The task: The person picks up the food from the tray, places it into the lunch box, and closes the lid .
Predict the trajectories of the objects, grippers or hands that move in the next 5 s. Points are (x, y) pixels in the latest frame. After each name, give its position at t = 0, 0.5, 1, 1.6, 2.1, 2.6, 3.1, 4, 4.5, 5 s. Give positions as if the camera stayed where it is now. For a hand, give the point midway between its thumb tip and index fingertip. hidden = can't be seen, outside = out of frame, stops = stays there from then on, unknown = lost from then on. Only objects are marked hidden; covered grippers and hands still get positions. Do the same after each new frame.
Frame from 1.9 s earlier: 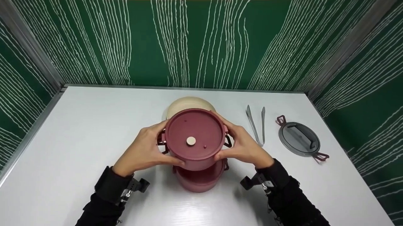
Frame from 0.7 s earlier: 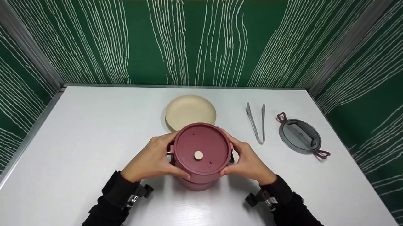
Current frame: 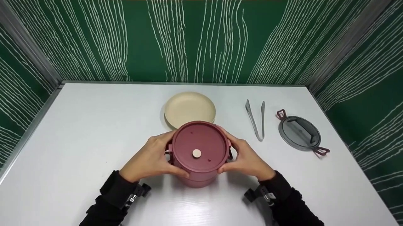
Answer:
left hand: (197, 152) (180, 158) (181, 161) (181, 160) (177, 156) (174, 125) (181, 132) (185, 136) stops
right hand: (225, 147) (229, 155) (231, 155) (232, 156) (233, 155) (242, 123) (232, 130) (230, 135) stops

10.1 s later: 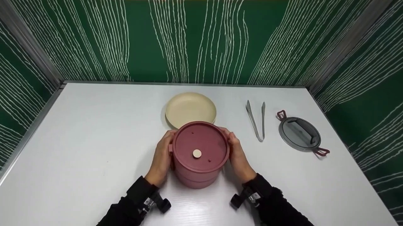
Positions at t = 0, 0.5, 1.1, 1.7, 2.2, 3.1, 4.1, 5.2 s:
smoky transparent lid with maroon latches: (300, 134) (300, 134) (300, 134) (300, 134) (300, 134) (300, 134) (295, 126) (260, 128)
left hand: (185, 131) (181, 125) (177, 126) (175, 135) (175, 136) (176, 136) (176, 128) (183, 123)
right hand: (230, 129) (238, 121) (253, 116) (279, 117) (306, 120) (311, 128) (307, 119) (275, 119)

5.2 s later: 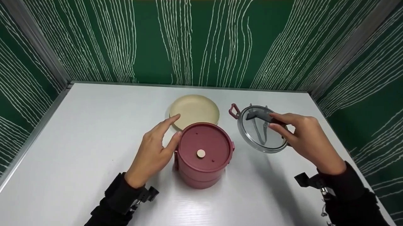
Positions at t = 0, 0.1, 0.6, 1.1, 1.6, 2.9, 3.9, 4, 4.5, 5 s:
smoky transparent lid with maroon latches: (263, 129) (260, 129) (240, 136) (219, 144) (207, 147) stops
left hand: (188, 123) (190, 124) (196, 128) (193, 127) (200, 134) (200, 134) (200, 135) (200, 135) (194, 131) (187, 143)
right hand: (278, 121) (274, 122) (253, 127) (232, 133) (217, 137) (214, 134) (213, 135) (213, 135) (225, 125) (239, 130)

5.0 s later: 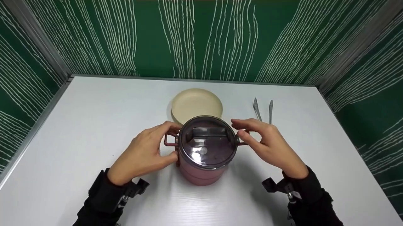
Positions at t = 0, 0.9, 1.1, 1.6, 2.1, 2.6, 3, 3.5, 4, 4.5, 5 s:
left hand: (189, 140) (187, 146) (187, 146) (186, 146) (173, 112) (186, 113) unknown
right hand: (243, 127) (244, 141) (244, 142) (244, 141) (257, 114) (246, 107) (240, 112) (238, 113) (239, 110) (238, 113) (234, 113)

